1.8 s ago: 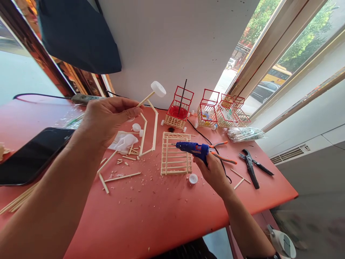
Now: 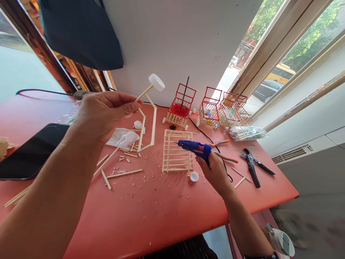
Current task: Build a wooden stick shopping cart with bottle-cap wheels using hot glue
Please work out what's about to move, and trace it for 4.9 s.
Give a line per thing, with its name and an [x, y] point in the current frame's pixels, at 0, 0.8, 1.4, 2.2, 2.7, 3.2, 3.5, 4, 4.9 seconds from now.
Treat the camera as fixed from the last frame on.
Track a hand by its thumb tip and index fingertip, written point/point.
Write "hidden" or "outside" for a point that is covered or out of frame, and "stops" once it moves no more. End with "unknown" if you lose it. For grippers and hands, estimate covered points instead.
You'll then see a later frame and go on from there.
blue hot glue gun: [197, 148] [198, 149] [197, 148] [199, 148] [197, 148] [206, 146] [207, 147] stops
bent stick frame with bottle-cap wheel: [153, 106] [153, 106] [153, 105] [151, 105] [151, 104] [147, 102] stops
left hand: [141, 106]/[138, 98] [142, 107]/[138, 98] [140, 107]/[137, 97] [138, 106]/[134, 97] [138, 106]/[135, 97] [136, 103]/[132, 95] stops
right hand: [197, 155]/[199, 159] [198, 155]/[201, 160] [197, 154]/[200, 159] [198, 155]/[201, 160] [197, 155]/[200, 159] [203, 154]/[200, 156] [206, 155]/[205, 156] [206, 156]/[206, 159] [206, 156]/[208, 159]

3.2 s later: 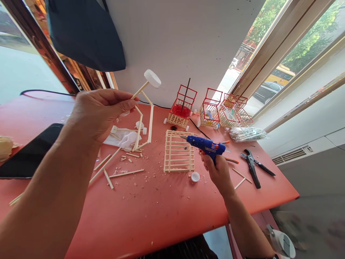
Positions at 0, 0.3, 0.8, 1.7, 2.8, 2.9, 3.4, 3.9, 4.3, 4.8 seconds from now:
right hand: [204, 154]/[201, 156] [207, 155]/[206, 157] [206, 157]/[207, 160] stops

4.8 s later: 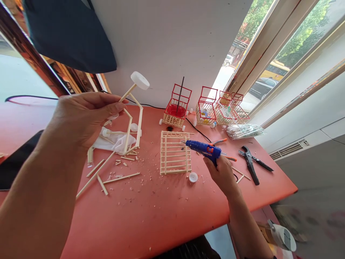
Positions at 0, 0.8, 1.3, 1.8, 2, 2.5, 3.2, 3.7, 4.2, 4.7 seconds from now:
blue hot glue gun: [205, 150] [203, 149] [204, 150] [204, 149] [205, 150] [219, 142] [222, 149] [228, 152] stops
bent stick frame with bottle-cap wheel: [139, 105] [135, 102] [134, 102] [134, 102] [134, 102] [136, 103] [139, 104] [170, 126] [184, 141] [185, 142]
left hand: [128, 106]/[123, 97] [123, 104]/[120, 95] stops
right hand: [205, 156]/[206, 160] [204, 157]/[205, 159] [204, 158]/[204, 160] [204, 156]/[207, 161] [204, 156]/[205, 157] [221, 153]/[220, 137] [226, 154]/[222, 145] [230, 143]/[226, 138] [199, 150]/[194, 150] [192, 156]/[188, 153]

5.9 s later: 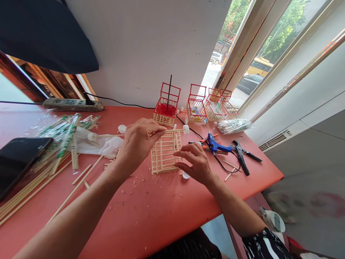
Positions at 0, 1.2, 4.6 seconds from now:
blue hot glue gun: [216, 145] [216, 145] [192, 148]
bent stick frame with bottle-cap wheel: [174, 139] [174, 140] [135, 106]
left hand: [165, 130]/[168, 131] [165, 131]/[168, 132] [119, 103]/[112, 93]
right hand: [174, 164]/[173, 155] [208, 135]/[204, 134] [195, 156]/[194, 153]

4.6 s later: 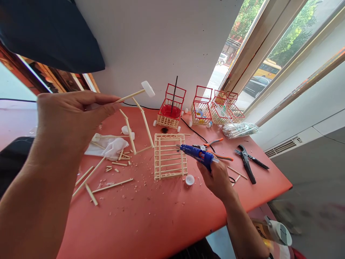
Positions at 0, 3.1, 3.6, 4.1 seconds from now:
left hand: [123, 106]/[117, 95] [117, 104]/[111, 93] unknown

